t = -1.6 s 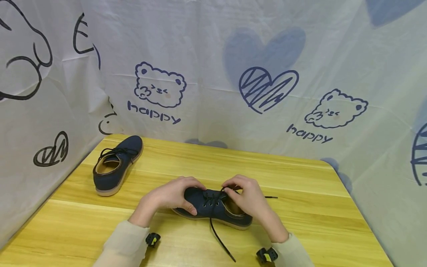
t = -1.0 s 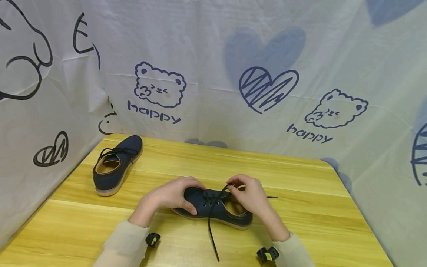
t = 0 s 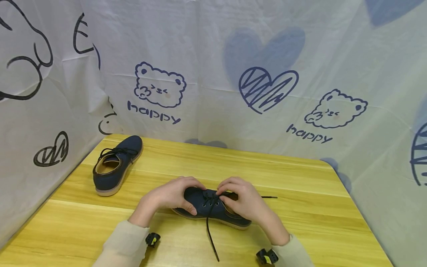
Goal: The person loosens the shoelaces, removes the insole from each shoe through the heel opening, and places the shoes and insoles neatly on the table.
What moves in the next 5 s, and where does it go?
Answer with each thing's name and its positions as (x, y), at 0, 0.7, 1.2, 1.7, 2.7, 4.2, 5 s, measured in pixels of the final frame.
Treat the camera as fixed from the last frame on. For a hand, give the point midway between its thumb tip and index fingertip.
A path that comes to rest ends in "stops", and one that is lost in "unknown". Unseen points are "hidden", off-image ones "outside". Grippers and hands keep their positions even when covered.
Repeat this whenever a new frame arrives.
right hand: (217, 194) (218, 191) (223, 185) (227, 183) (218, 193) (228, 184) (230, 183)

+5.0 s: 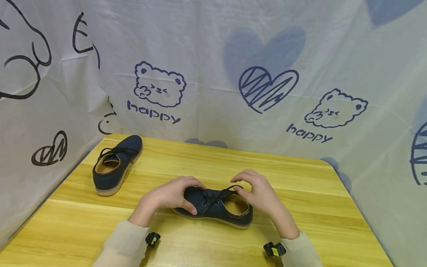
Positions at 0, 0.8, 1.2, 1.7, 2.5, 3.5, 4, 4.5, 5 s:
right hand: (230, 183) (218, 194) (218, 194) (221, 192) (229, 184) (245, 176) (243, 175) (230, 187) (227, 191)

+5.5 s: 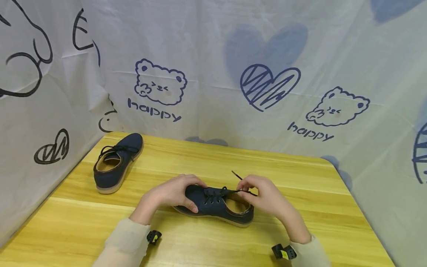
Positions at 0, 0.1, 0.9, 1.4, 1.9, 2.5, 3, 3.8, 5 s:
navy blue shoe: (215, 204) (215, 204) (214, 204) (215, 204) (215, 204) (216, 204) (218, 202) (221, 194) (217, 195)
right hand: (235, 190) (237, 192) (240, 220) (238, 225) (243, 193) (236, 190) (238, 192) (231, 194) (223, 189)

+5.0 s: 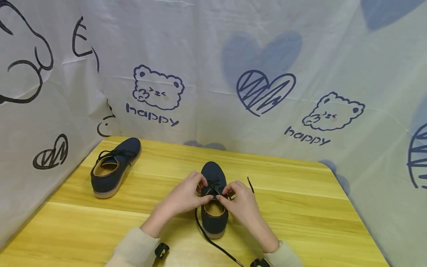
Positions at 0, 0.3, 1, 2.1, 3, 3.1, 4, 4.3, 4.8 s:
left hand: (208, 190) (207, 190) (202, 188) (199, 183) (206, 189) (207, 189) (208, 165) (214, 165) (216, 166)
right hand: (219, 193) (221, 192) (227, 189) (234, 186) (224, 191) (224, 191) (214, 211) (212, 215) (214, 215)

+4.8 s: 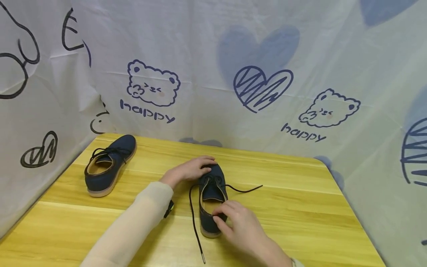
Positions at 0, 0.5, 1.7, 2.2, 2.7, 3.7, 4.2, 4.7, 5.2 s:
tan insole: (211, 207) (211, 207) (211, 207) (211, 207) (211, 207) hidden hidden (233, 191) (233, 193)
left hand: (213, 164) (202, 169) (187, 185) stops
right hand: (212, 213) (226, 215) (245, 191) (238, 184) (229, 184) (228, 187) (227, 187) (227, 187) (228, 190)

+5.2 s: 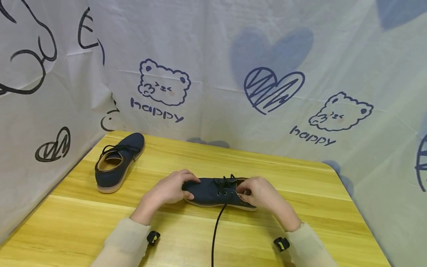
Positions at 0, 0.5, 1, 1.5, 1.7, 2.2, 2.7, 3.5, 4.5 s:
right hand: (236, 191) (235, 189) (235, 185) (235, 181) (235, 180) (235, 179) (246, 178) (244, 192) (246, 194)

